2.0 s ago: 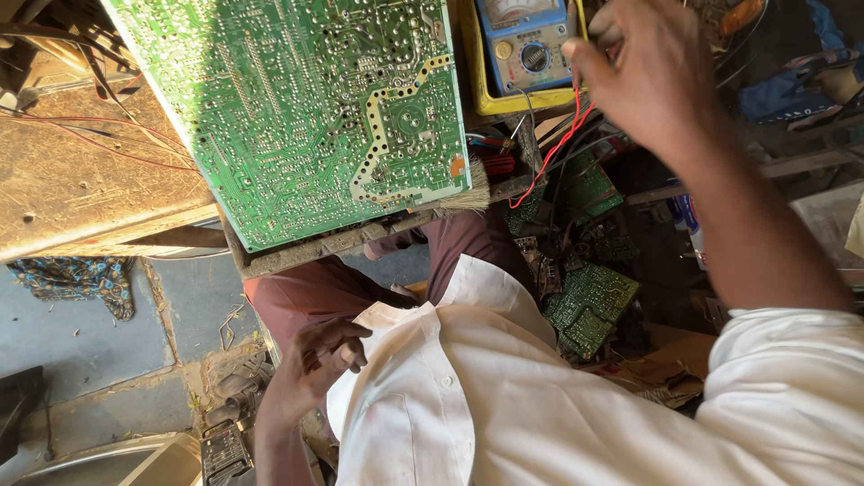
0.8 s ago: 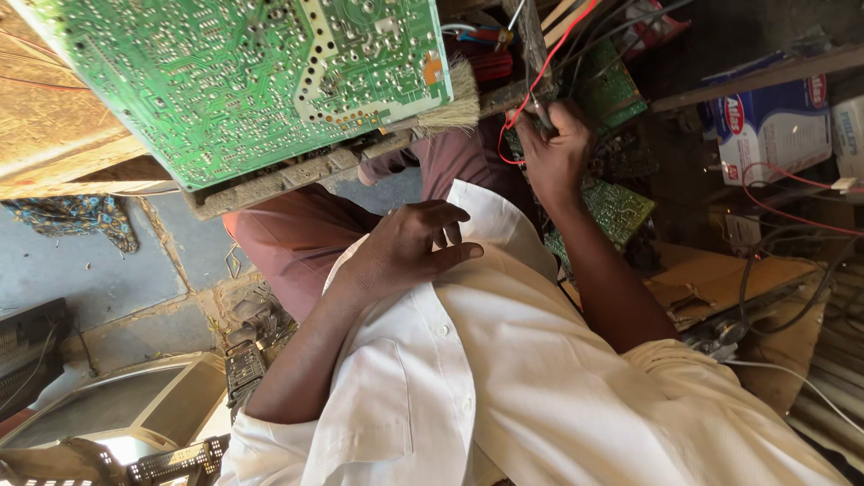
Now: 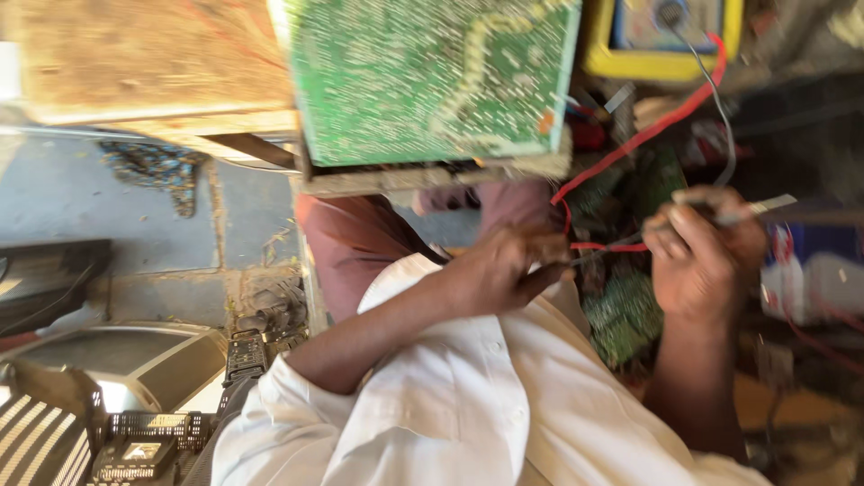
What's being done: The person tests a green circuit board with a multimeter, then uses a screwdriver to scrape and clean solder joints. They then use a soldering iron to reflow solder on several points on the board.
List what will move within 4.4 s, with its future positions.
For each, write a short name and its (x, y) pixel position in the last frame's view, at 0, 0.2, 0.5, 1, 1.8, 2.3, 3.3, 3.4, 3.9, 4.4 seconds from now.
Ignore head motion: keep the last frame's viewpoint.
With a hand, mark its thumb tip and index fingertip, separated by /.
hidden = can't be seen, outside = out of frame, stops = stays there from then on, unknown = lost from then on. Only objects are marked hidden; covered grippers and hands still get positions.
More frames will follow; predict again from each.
multimeter probe with red lead: (736, 212) (748, 202) (711, 196) (624, 201) (643, 202) (658, 205) (721, 163) (743, 147) outside outside
multimeter probe with black lead: (543, 263) (473, 261) (213, 226) (223, 173) (266, 130) (263, 121) (279, 124) stops
left hand: (568, 282)/(571, 268) (480, 277)/(485, 261) (300, 245)/(306, 224) (204, 183)/(185, 159) (279, 126)/(263, 107) (288, 132)/(271, 94) (296, 147)/(281, 84) (297, 140)/(281, 81) (290, 142)/(282, 80) (287, 145)/(284, 82)
right hand: (675, 213)/(685, 206) (681, 201)/(690, 204) (652, 199)/(666, 205) (587, 217)/(592, 211) (627, 200)/(627, 199) (630, 200)/(634, 209) (703, 178)/(707, 150) (695, 144)/(723, 116) outside outside

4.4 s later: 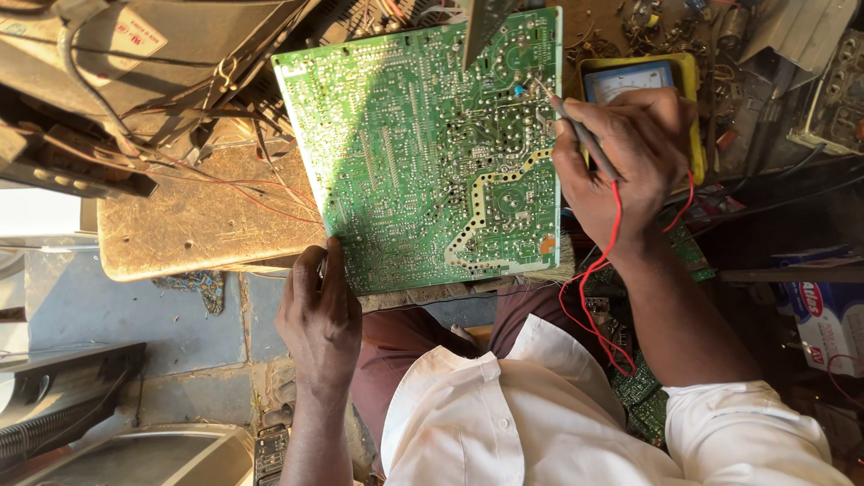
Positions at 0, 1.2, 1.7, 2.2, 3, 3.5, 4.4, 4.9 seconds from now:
multimeter probe with red lead: (583, 135) (552, 154) (558, 146) (557, 147) (560, 146) (576, 161) (555, 161) (556, 167)
right hand: (569, 126)/(571, 110) (538, 133)/(555, 108) (543, 132)/(559, 102) (543, 134)/(558, 100) (543, 129)/(559, 98) (554, 138)/(569, 109) (536, 148)/(549, 118) (537, 150)/(549, 121)

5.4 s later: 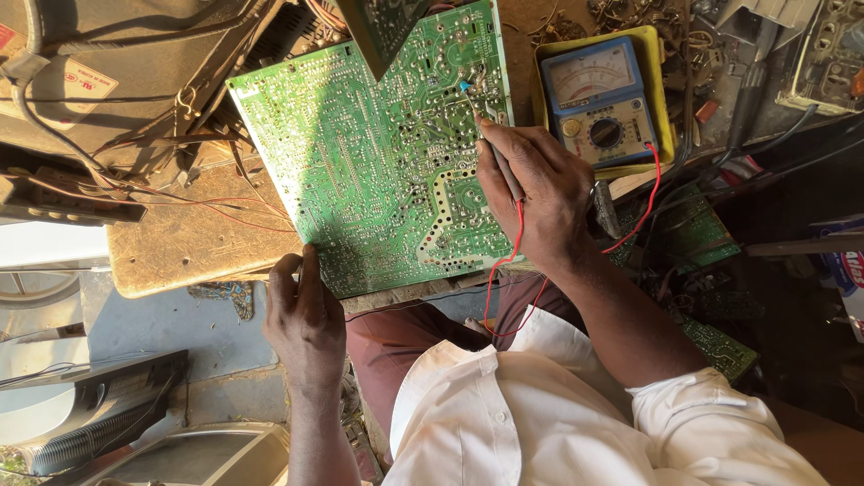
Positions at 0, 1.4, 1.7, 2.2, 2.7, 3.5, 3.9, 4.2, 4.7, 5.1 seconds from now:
multimeter probe with red lead: (501, 161) (526, 171) (523, 168) (503, 160) (503, 162) (477, 278) (458, 264) (453, 261) (454, 268) (449, 270)
right hand: (483, 148)/(486, 119) (513, 152)/(516, 129) (505, 148)/(507, 122) (482, 144)/(487, 117) (485, 146)/(484, 119) (461, 250)/(454, 238) (443, 240)/(435, 228) (439, 240)/(430, 228) (439, 247)/(431, 234) (436, 251)/(423, 237)

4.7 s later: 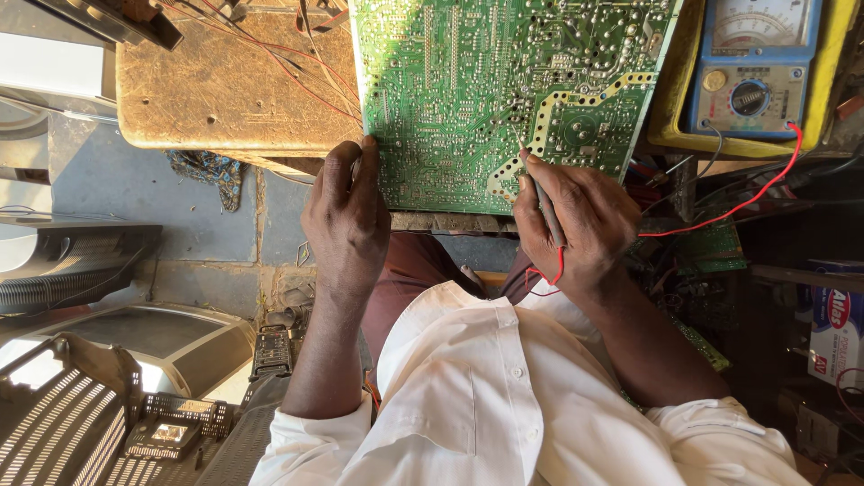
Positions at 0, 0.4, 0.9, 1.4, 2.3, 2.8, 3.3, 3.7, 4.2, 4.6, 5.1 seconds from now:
multimeter probe with red lead: (543, 203) (536, 203) (528, 199) (525, 203) (534, 205) (529, 201) (527, 204) (528, 203) (529, 202) (545, 197) (543, 189)
right hand: (528, 175)/(533, 156) (521, 179)/(522, 158) (513, 176)/(516, 156) (509, 182)/(512, 154) (519, 178)/(522, 159) (510, 180)/(514, 157) (508, 182)/(512, 158) (507, 183)/(511, 156) (510, 180)/(512, 155) (525, 171)/(530, 149) (522, 165)/(530, 142)

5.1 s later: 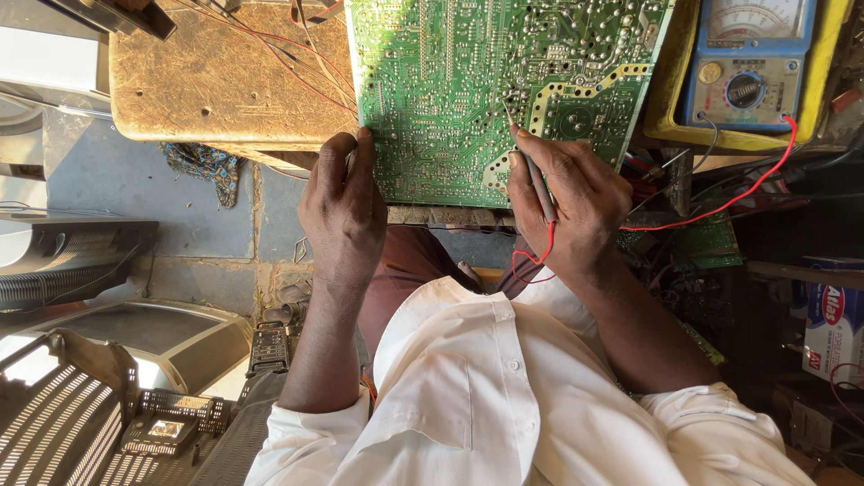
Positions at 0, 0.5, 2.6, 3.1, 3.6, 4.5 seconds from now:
multimeter probe with red lead: (535, 178) (546, 235) hidden hidden hidden hidden
multimeter probe with black lead: (351, 159) (351, 160) (328, 207) hidden hidden hidden
left hand: (363, 182)/(364, 128) (366, 180)/(363, 128) (326, 202)/(314, 174) (573, 282)/(591, 262) outside outside
right hand: (515, 154)/(522, 130) (521, 196)/(527, 181) unknown

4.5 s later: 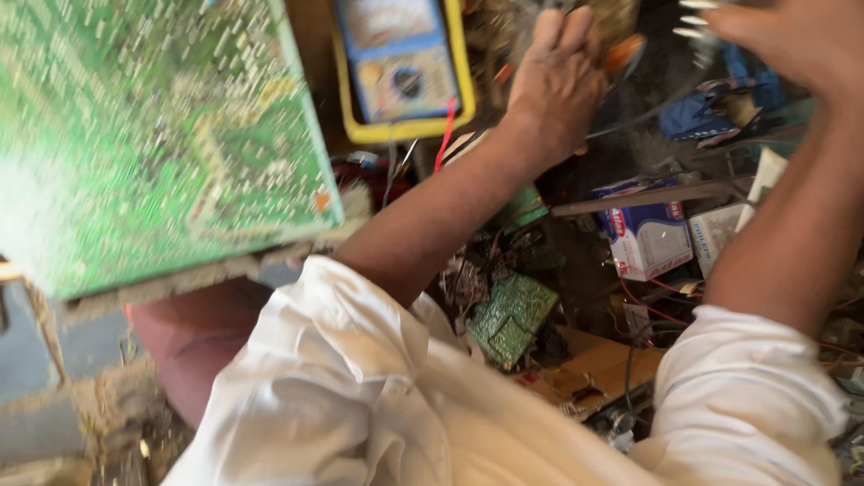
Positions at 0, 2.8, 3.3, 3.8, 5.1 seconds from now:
right hand: (716, 32)/(728, 13) (438, 204)/(459, 209) (469, 232)/(485, 229) (469, 242)/(494, 230) (411, 230)/(419, 222)

